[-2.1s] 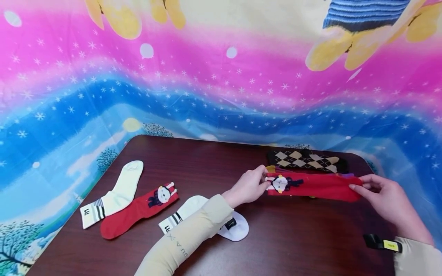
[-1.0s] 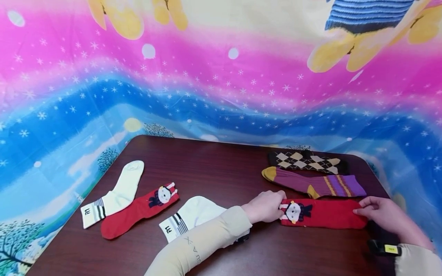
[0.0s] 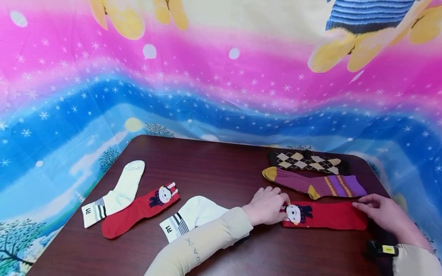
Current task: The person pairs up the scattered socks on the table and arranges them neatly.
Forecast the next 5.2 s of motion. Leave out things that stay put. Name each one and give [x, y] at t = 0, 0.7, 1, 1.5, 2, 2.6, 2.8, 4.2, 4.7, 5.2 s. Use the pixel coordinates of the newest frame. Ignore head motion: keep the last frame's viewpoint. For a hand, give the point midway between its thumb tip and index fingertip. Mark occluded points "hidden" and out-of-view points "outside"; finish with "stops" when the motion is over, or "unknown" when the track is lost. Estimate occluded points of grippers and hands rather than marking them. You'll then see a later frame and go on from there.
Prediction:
left hand: [291, 210] [287, 171] [279, 164] [270, 161] unknown
right hand: [362, 202] [355, 172] [345, 164] [317, 164] [299, 166] [291, 167] unknown

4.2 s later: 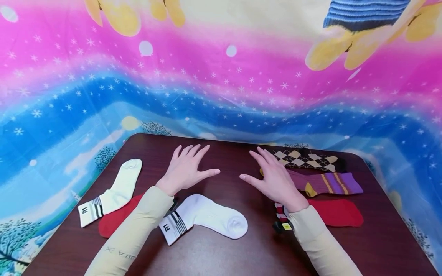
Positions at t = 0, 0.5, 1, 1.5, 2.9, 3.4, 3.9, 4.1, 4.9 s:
red sock with bunny figure: [129, 209] [129, 209] [129, 209] [129, 209] [141, 212] [146, 210] [156, 198] [161, 193] [192, 176]
left hand: [215, 158] [192, 170] [167, 184] [142, 203] [146, 204] [155, 199] [162, 187] [167, 182] [179, 179]
right hand: [248, 164] [231, 167] [212, 168] [186, 172] [171, 194] [177, 189] [188, 178] [193, 171] [208, 149]

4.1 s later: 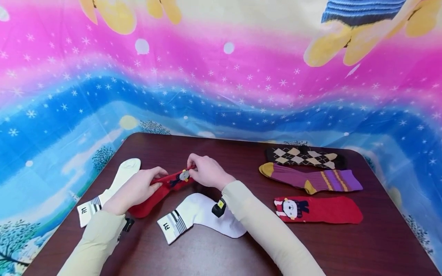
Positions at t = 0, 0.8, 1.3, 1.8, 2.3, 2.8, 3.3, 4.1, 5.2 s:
red sock with bunny figure: [159, 192] [190, 176] [197, 176] [200, 173] [206, 162] [218, 160] [224, 157] [233, 150] [252, 157]
left hand: [165, 182] [178, 178] [199, 170] [206, 160] [209, 142] [216, 136] [224, 141] [217, 135] [222, 156]
right hand: [191, 170] [207, 148] [208, 147] [213, 144] [220, 144] [218, 163] [225, 168] [250, 162] [291, 151]

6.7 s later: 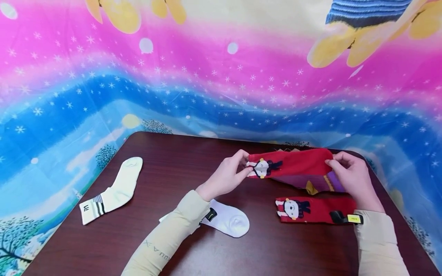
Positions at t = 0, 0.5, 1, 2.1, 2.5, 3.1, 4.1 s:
red sock with bunny figure: [291, 163] [301, 167] [313, 177] [322, 207] [323, 211] [325, 209] [326, 208]
left hand: [254, 166] [264, 176] [275, 184] [285, 209] [284, 213] [288, 208] [288, 198]
right hand: [332, 162] [345, 165] [358, 172] [367, 204] [365, 210] [364, 209] [363, 199]

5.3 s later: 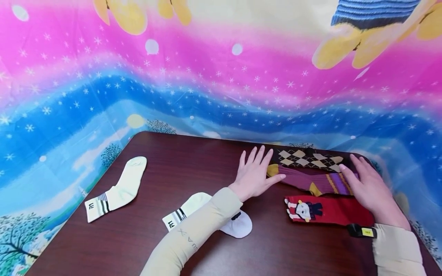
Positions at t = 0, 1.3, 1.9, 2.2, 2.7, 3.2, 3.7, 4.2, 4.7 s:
white sock with black stripes: [200, 202] [200, 202] [200, 202] [200, 202] [200, 202] [200, 202] [200, 202] [209, 210] [211, 208]
left hand: [281, 162] [246, 148] unknown
right hand: [351, 161] [300, 158] [288, 162] [280, 165] [264, 177] [251, 196] [246, 216] stops

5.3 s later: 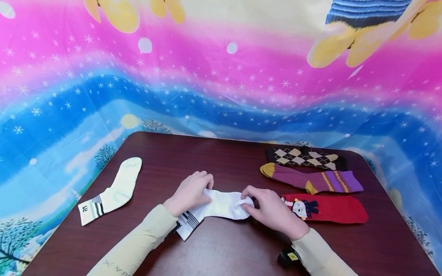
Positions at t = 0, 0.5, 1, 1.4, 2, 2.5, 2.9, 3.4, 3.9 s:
white sock with black stripes: [214, 204] [226, 198] [233, 196] [243, 189] [257, 182] [268, 177] [278, 176] [285, 175] [294, 179]
left hand: [211, 195] [225, 197] [234, 207] [234, 204] [233, 200] [234, 194] [238, 185] [243, 174] [256, 170]
right hand: [244, 204] [254, 186] [259, 177] [264, 167] [288, 153] [309, 152] [326, 155] [340, 160] [353, 165]

